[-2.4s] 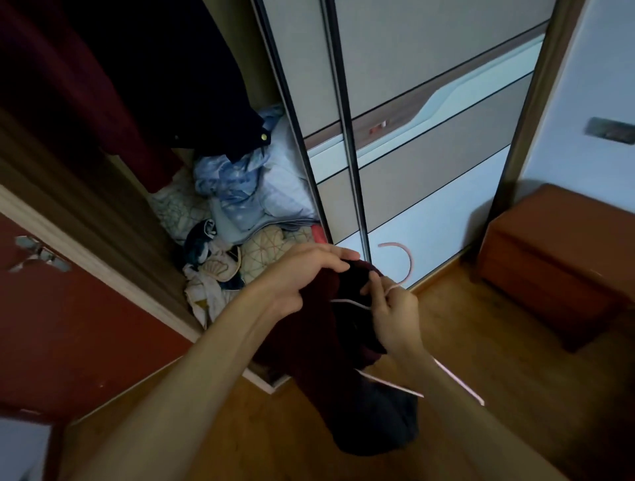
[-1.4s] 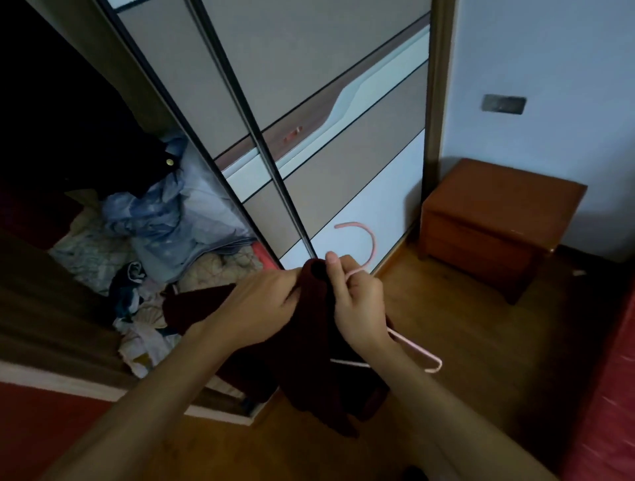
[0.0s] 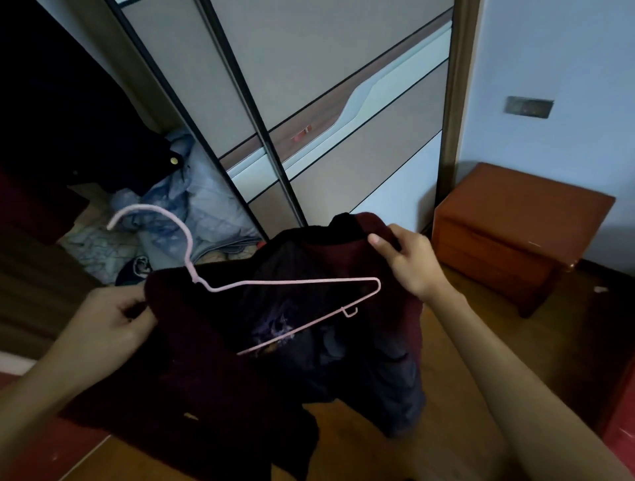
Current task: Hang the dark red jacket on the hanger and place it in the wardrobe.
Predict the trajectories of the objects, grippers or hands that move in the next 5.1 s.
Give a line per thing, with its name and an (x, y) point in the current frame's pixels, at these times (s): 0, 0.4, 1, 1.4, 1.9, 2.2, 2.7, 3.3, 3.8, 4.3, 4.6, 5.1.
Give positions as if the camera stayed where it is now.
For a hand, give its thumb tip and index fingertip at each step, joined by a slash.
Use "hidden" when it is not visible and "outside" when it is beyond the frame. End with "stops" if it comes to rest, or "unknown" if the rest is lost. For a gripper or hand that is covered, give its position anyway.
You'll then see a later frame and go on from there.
dark red zip jacket: (268, 347) (290, 328) (296, 343) (272, 310) (231, 157) (202, 77) (174, 22) (174, 21) (181, 14) (127, 1) outside outside
pink clothes hanger: (218, 293) (237, 263) (238, 252) (214, 227) outside outside outside outside outside outside outside outside
navy coat: (74, 109) (74, 109) (74, 109) (74, 109) (74, 109) (74, 109) (74, 109) outside outside outside stops
left hand: (156, 302)/(157, 316) (189, 276)/(188, 306) (212, 276)/(224, 291) (179, 241)/(186, 265) (30, 38)/(51, 60) outside outside outside outside outside outside outside
right hand: (371, 235)/(388, 253) (396, 196)/(414, 205) (330, 221)/(347, 247) (270, 206)/(301, 228) outside/(20, 32) outside outside outside outside outside outside unknown

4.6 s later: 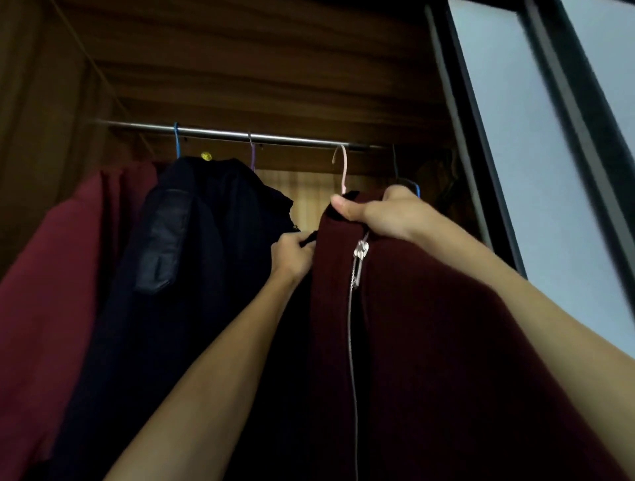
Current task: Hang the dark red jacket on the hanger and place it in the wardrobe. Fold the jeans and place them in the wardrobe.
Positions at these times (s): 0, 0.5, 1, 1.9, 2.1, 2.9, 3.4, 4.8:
dark red zip jacket: (422, 352) (386, 277) (375, 297) (413, 404) (413, 404) (413, 404) hidden hidden
pink clothes hanger: (343, 183) (334, 170) (329, 162) (289, 172) (289, 172) hidden hidden hidden
left hand: (317, 239)/(322, 248) (312, 161)/(325, 175) (318, 202)/(312, 203) (304, 406)/(317, 403) outside unknown

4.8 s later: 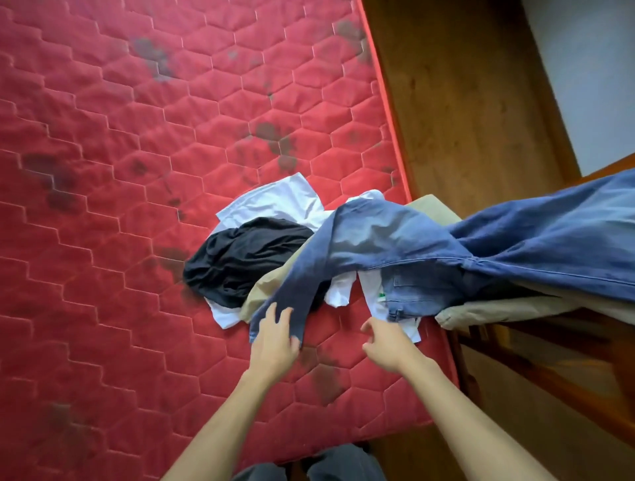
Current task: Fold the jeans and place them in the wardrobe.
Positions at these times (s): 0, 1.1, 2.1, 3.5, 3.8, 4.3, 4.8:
blue jeans: (446, 253) (479, 282) (347, 424) hidden hidden hidden hidden
left hand: (290, 338)/(287, 310) (346, 281)/(364, 305) unknown
right hand: (367, 345)/(363, 331) (347, 400)/(338, 390) outside unknown

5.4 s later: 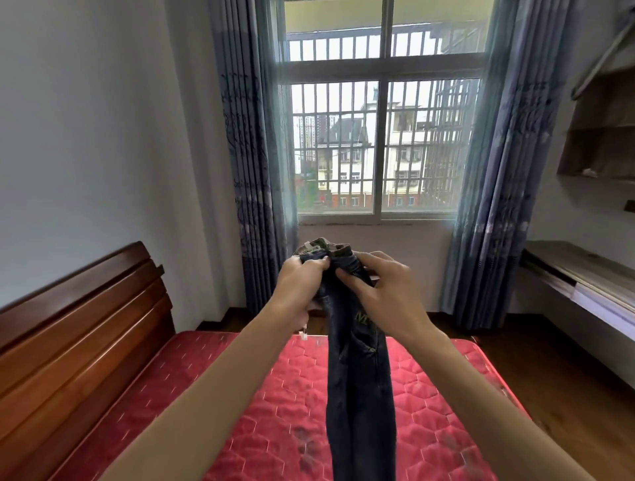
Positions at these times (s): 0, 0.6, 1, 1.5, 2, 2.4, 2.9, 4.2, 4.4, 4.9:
blue jeans: (359, 377) (344, 391) (320, 409) (262, 319) (226, 292) outside outside outside outside outside
left hand: (330, 263)/(336, 260) (299, 273)/(287, 257) (288, 337)/(284, 326) (240, 237)/(231, 231) (200, 242)/(200, 229) outside outside outside outside outside
right hand: (341, 271)/(336, 253) (362, 302)/(355, 287) (344, 317)/(337, 307) (291, 244)/(290, 230) (275, 251)/(276, 239) outside outside outside outside outside

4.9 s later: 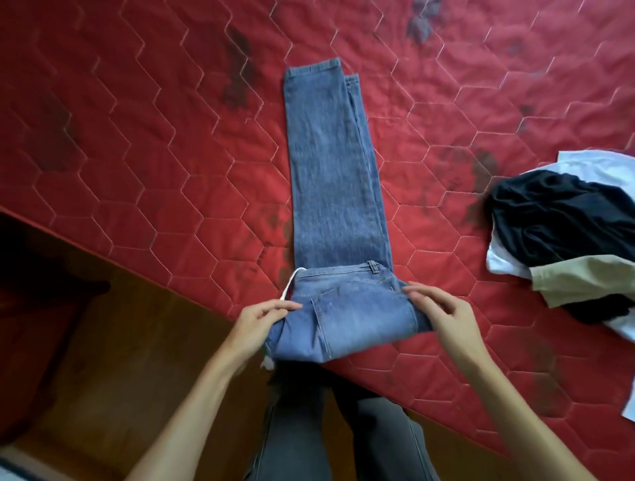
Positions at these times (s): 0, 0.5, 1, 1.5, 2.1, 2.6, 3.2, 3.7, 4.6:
blue jeans: (340, 253) (330, 200) (337, 248) (332, 259) (316, 200) (325, 247) (329, 284) hidden hidden
left hand: (283, 312)/(298, 304) (297, 197)/(292, 215) (309, 258)/(292, 281) (275, 263)/(279, 264) (297, 194)/(269, 201) (302, 250)/(304, 255) (129, 314)/(256, 305) unknown
right hand: (411, 298)/(402, 293) (361, 211)/(372, 211) (366, 276)/(378, 284) (377, 241)/(382, 235) (340, 210)/(373, 205) (351, 256)/(352, 258) unknown

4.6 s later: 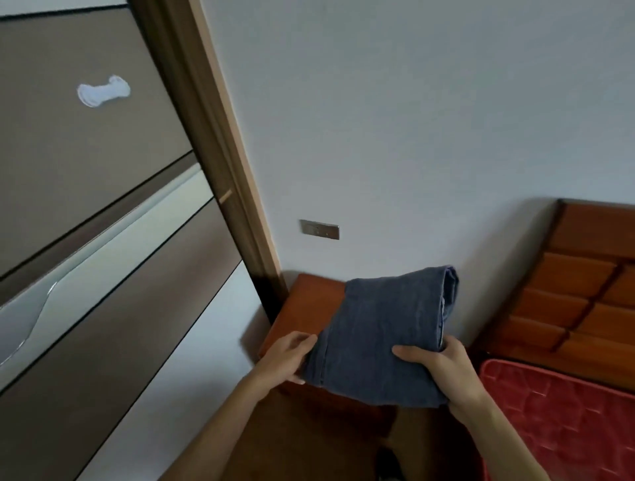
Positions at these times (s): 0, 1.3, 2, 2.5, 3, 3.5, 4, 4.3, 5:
blue jeans: (382, 339) (265, 183) (220, 194) (184, 203) (111, 233) (51, 270) outside (2, 313) outside
sliding wardrobe door with white latch: (109, 238) hidden outside stops
sliding wardrobe door without latch: hidden hidden hidden (1, 183) outside outside outside outside outside
right hand: (393, 350)/(400, 332) (276, 202)/(280, 194) unknown

